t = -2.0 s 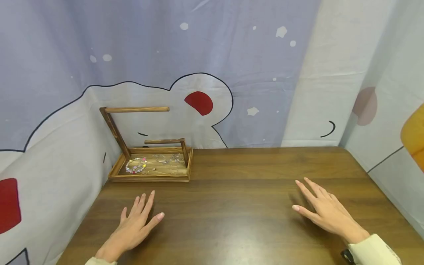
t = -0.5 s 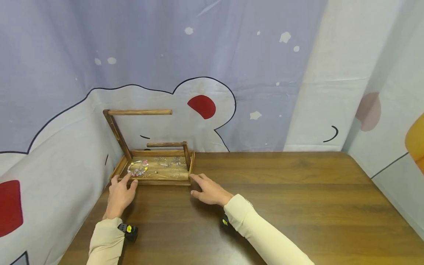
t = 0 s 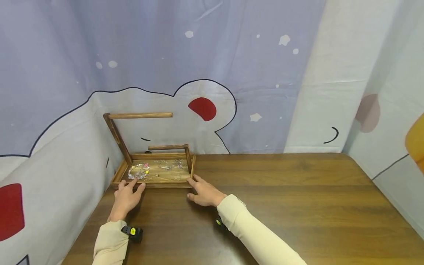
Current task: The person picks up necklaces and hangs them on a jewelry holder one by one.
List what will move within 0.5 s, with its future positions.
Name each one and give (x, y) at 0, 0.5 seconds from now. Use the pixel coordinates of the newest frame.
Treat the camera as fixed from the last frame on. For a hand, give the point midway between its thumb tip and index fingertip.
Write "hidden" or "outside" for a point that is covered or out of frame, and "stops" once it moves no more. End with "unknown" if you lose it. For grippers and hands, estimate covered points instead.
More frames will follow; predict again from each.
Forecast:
wooden jewelry holder with tray: (155, 169) (166, 176)
colorful beaded necklace: (138, 172) (147, 181)
left hand: (139, 180) (128, 187)
right hand: (186, 185) (199, 189)

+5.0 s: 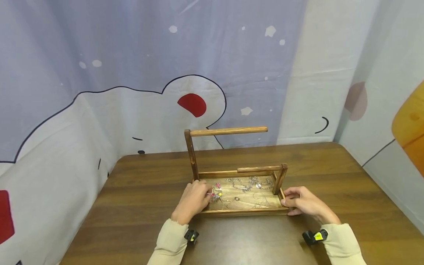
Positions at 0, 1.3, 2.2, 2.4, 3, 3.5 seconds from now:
colorful beaded necklace: (215, 193) (212, 190) (214, 174) (214, 168) (217, 159) (229, 158)
left hand: (207, 196) (210, 180) (209, 159) (209, 156) (212, 145) (226, 143)

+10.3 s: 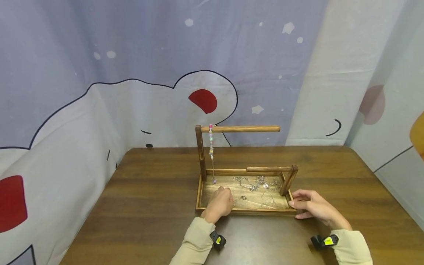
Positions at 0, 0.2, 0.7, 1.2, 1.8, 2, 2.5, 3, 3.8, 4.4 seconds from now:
thin gold necklace with round pendant: (239, 200) (239, 200) (239, 200) (232, 199) (235, 195) (235, 193) (232, 192) (230, 190) (225, 186) (227, 182)
left hand: (226, 202) (228, 201) (228, 202) (229, 185) (230, 179) (229, 178) (228, 175) (228, 174) (228, 165) (230, 153)

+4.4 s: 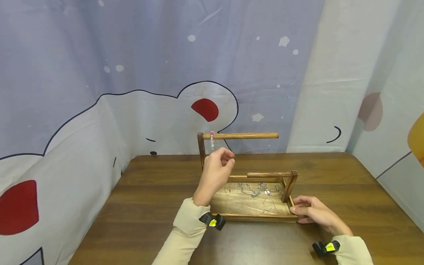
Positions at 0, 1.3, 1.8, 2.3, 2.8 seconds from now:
left hand: (231, 158) (272, 137) (278, 131) (262, 131) (245, 128)

